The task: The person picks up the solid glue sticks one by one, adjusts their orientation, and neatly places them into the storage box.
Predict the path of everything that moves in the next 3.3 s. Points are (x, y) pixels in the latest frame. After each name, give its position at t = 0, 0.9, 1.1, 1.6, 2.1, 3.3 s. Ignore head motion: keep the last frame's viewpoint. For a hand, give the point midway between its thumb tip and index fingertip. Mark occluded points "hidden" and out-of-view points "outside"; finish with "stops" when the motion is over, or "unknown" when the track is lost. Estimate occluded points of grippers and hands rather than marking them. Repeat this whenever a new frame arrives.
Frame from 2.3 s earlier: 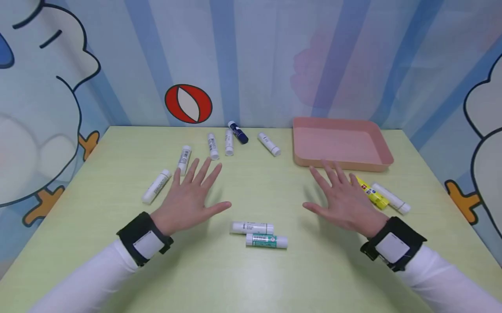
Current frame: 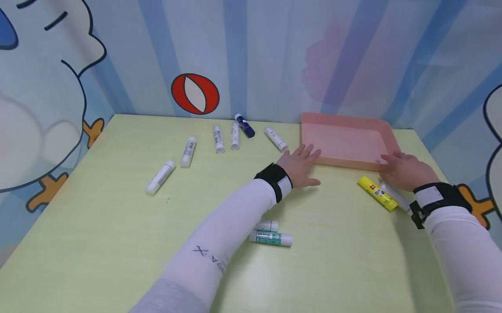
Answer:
pink plastic tray: (349, 142) (349, 143) (348, 146) (345, 152) (337, 157) (304, 166)
left hand: (314, 166) (307, 164) (310, 166) (314, 177) (316, 190) (280, 204)
right hand: (371, 166) (374, 171) (377, 173) (379, 172) (374, 171) (346, 178)

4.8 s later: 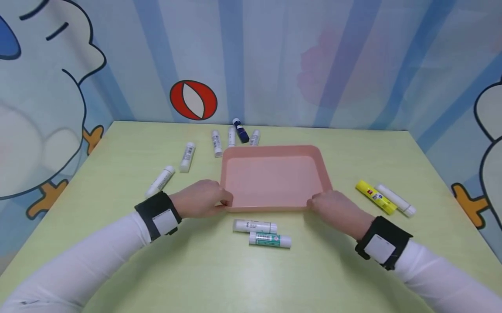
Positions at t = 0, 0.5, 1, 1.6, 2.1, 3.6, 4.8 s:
left hand: (230, 206) (225, 206) (222, 206) (222, 207) (221, 210) (221, 176) (222, 177)
right hand: (310, 208) (305, 212) (303, 212) (303, 213) (304, 213) (302, 214) (379, 185)

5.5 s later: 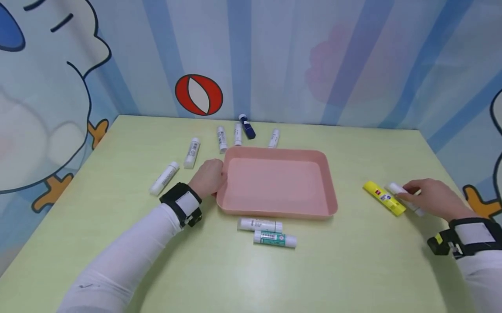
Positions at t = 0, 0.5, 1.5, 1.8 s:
white glue stick: (406, 198) (406, 198) (338, 159) (293, 169)
right hand: (387, 193) (388, 192) (324, 157) (287, 165)

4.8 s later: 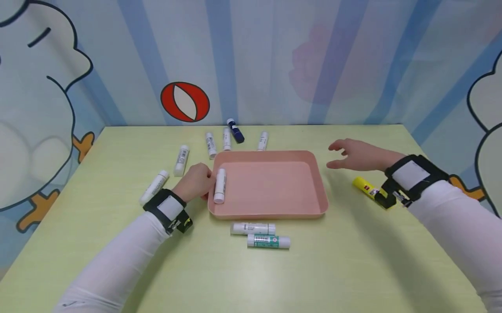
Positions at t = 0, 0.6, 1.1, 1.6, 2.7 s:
yellow glue stick: (372, 192) (372, 192) (372, 192) (370, 191) (297, 163)
right hand: (320, 158) (351, 179) (357, 188) (354, 188) (287, 161)

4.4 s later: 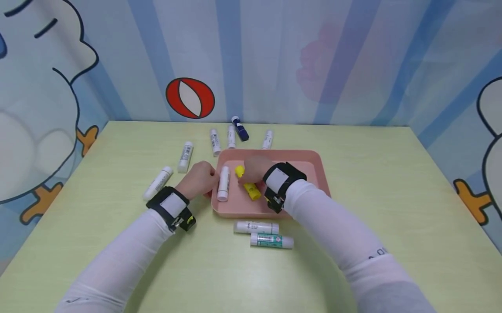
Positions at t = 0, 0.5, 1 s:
yellow glue stick: (248, 183) (238, 182) (234, 183)

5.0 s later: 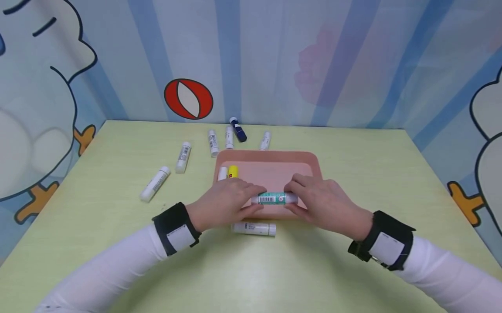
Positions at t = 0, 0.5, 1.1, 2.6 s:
green-and-white glue stick: (275, 198) (269, 179) (275, 180) (256, 170)
left hand: (263, 198) (264, 189) (270, 192) (220, 179)
right hand: (284, 198) (283, 167) (277, 168) (258, 155)

